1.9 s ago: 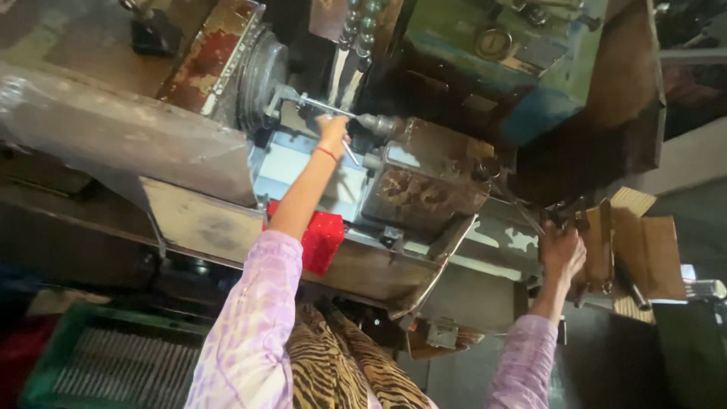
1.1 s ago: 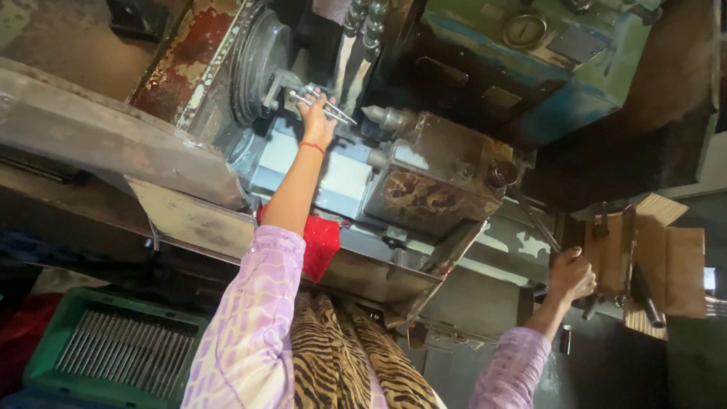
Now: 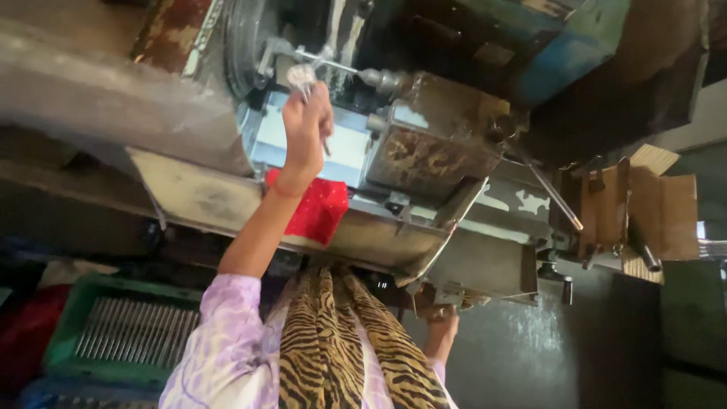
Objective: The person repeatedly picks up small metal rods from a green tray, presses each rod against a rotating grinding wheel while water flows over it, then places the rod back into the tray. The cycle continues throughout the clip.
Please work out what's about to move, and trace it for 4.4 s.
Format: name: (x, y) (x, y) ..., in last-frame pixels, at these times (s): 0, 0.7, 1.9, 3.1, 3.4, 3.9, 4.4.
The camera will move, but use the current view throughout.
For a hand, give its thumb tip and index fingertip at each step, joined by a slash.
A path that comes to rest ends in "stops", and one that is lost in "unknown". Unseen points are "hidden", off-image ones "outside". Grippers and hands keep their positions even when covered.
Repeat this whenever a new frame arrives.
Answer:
steel rod: (318, 123) (153, 289) (170, 370) (181, 338) (161, 367) (157, 343) outside
ring-shaped metal drive dog: (301, 77) (155, 286) (120, 366) (132, 353) (123, 347) (154, 345) outside
small metal snap gauge: (396, 202) (420, 197) (237, 313) (245, 339) (394, 231) (384, 221) (384, 221)
thin metal hex key: (402, 222) hidden hidden hidden hidden (234, 297) (177, 332)
left hand: (318, 87)/(317, 109) (160, 282)/(159, 299) (97, 385)/(97, 376) (99, 347)/(99, 367) (133, 350)/(133, 358) (162, 347)/(159, 367) outside
right hand: (449, 302)/(442, 308) (392, 210)/(410, 215) (188, 360)/(204, 357) (240, 364)/(231, 364) (367, 247)/(382, 248) (216, 343)/(212, 343) (134, 387)/(128, 389)

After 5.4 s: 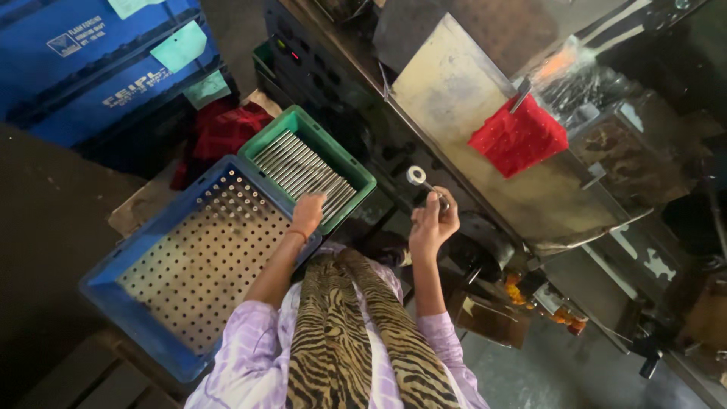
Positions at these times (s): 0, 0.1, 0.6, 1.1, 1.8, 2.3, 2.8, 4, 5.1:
steel rod: hidden hidden (237, 230) (276, 199) (419, 219) (399, 219) (436, 206) (502, 182) (591, 66)
ring-shaped metal drive dog: (417, 176) (416, 183) (439, 206) (417, 191) (420, 219) (434, 194) (442, 205) (515, 177) (596, 42)
thin metal hex key: (441, 199) (438, 204) (448, 227) (424, 208) (423, 218) (436, 219) (437, 231) (485, 220) (556, 189)
left hand: (325, 197)/(332, 192) (322, 196)/(328, 188) (247, 220)/(236, 222) (282, 185)/(286, 184) (425, 227)/(430, 205) (444, 204)/(439, 203) (455, 223)/(451, 210) (524, 193)/(518, 187) (621, 29)/(609, 18)
right hand: (434, 194)/(435, 189) (433, 202)/(433, 198) (450, 223)/(452, 219) (437, 207)/(435, 201) (445, 215)/(434, 224) (451, 217)/(457, 216) (454, 234)/(464, 229) (517, 220)/(511, 223) outside

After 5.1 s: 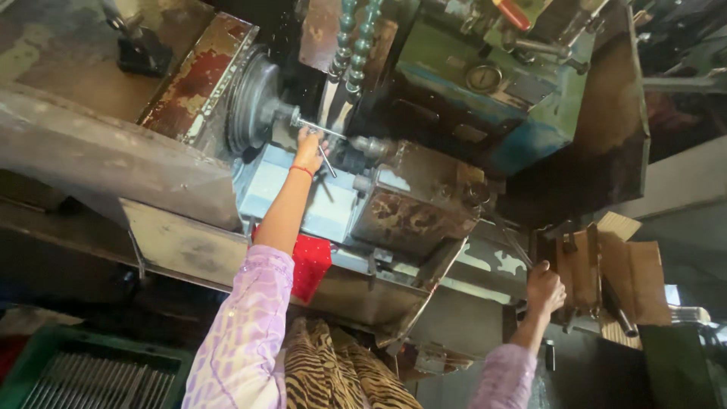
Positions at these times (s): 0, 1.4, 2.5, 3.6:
steel rod: (321, 128) (313, 129) (259, 247) outside
steel rod: (325, 159) (323, 128) (310, 152) hidden
ring-shaped metal drive dog: (315, 137) (286, 114) (271, 138) hidden
ring-shaped metal drive dog: (295, 116) (285, 122) (251, 217) outside
small metal snap gauge: (382, 256) (382, 256) (382, 256) (154, 402)
left hand: (326, 121)/(314, 112) (320, 116)/(297, 107) (270, 224)/(269, 238) outside
right hand: (545, 255)/(543, 275) (544, 260)/(539, 274) (450, 356)/(449, 357) outside

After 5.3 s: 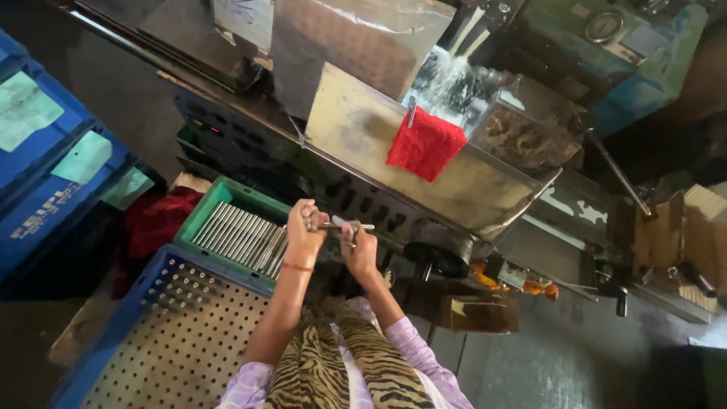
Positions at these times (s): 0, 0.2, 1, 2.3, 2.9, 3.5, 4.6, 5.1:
steel rod: (344, 226) (287, 200) (292, 211) (264, 253) hidden hidden hidden hidden
steel rod: hidden hidden hidden hidden (185, 297) (260, 253) (343, 227) (374, 216)
ring-shaped metal drive dog: (309, 220) (254, 207) (292, 210) (312, 211) (338, 235) (312, 231) (346, 225) (377, 212)
small metal snap gauge: (345, 228) (436, 197) hidden hidden hidden hidden hidden hidden
thin metal hex key: hidden hidden (327, 215) (357, 213) (372, 238) (343, 231) (375, 232) (398, 234)
left hand: (308, 199)/(300, 206) (262, 189)/(258, 192) (309, 200)/(301, 219) (269, 262)/(272, 252) (195, 296)/(196, 295) (277, 243)/(276, 232) (360, 235)/(353, 222) (395, 220)/(387, 215)
right hand: (347, 222)/(347, 224) (432, 204)/(428, 189) (329, 211)/(324, 220) (336, 218)/(337, 214) (356, 241)/(357, 237) (337, 235)/(334, 231) (385, 230)/(370, 244) (399, 231)/(401, 226)

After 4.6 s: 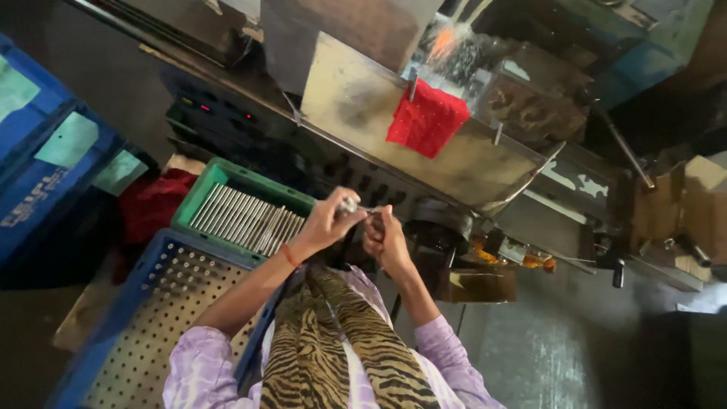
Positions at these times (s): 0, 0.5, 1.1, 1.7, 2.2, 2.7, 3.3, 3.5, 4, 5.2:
tailstock lever: (626, 145) (626, 145) (626, 145) (632, 137) (626, 133) (624, 137) (621, 131) (620, 132) (620, 133) (627, 144)
steel rod: hidden hidden hidden hidden hidden (464, 25) (487, 16) (475, 26) (458, 18) (486, 26)
steel rod: (345, 208) (374, 198) (483, 124) (467, 52) (454, 50) (458, 42) (472, 21) (462, 32) (462, 19) (460, 20)
ring-shaped metal drive dog: hidden hidden hidden hidden outside (450, 1) outside (463, 6) (441, 5) outside
ring-shaped metal drive dog: (349, 206) (377, 195) (485, 123) (455, 23) (441, 28) (442, 24) (450, 5) (441, 17) (436, 9) (434, 10)
thin metal hex key: (376, 211) (400, 213) (492, 160) (498, 127) stops
left hand: (363, 216)/(355, 203) (399, 199)/(390, 195) (513, 117)/(508, 116) (488, 5)/(481, 4) (472, 8)/(462, 3) (470, 4)/outside (494, 0)/outside (483, 12)/(465, 1) (472, 1)/outside (497, 2)/(489, 13)
right hand: (388, 210)/(373, 225) (403, 211)/(404, 205) (500, 148)/(507, 137) (654, 138)/(652, 157) (661, 139)/(650, 162) (657, 144)/(646, 165) (664, 139)/(650, 159) (663, 141)/(649, 160) (655, 144)/(644, 161) (537, 225)/(535, 228)

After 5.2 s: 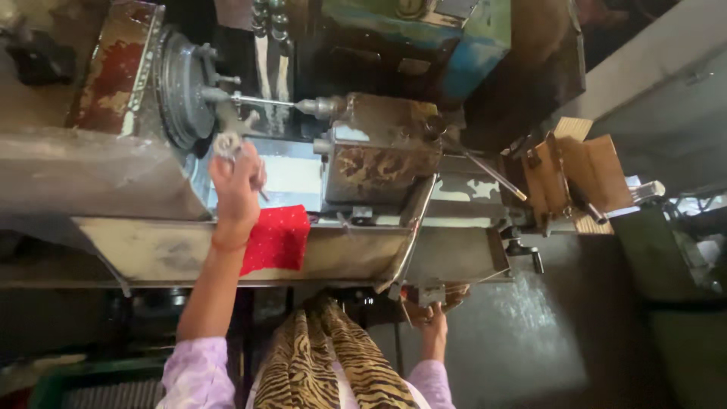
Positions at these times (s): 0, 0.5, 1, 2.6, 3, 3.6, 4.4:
steel rod: (250, 177) (143, 344) outside outside outside outside outside
ring-shaped metal drive dog: (227, 144) (144, 341) outside outside outside outside outside
small metal snap gauge: (361, 212) (359, 210) (232, 313) (337, 214) hidden hidden hidden
thin metal hex key: (344, 225) hidden hidden hidden outside outside outside
left hand: (247, 148)/(246, 161) (160, 323)/(165, 342) outside/(56, 404) outside outside outside outside
right hand: (436, 289)/(435, 292) (340, 227)/(357, 224) (204, 363)/(198, 357) (302, 264)/(308, 257) outside outside outside

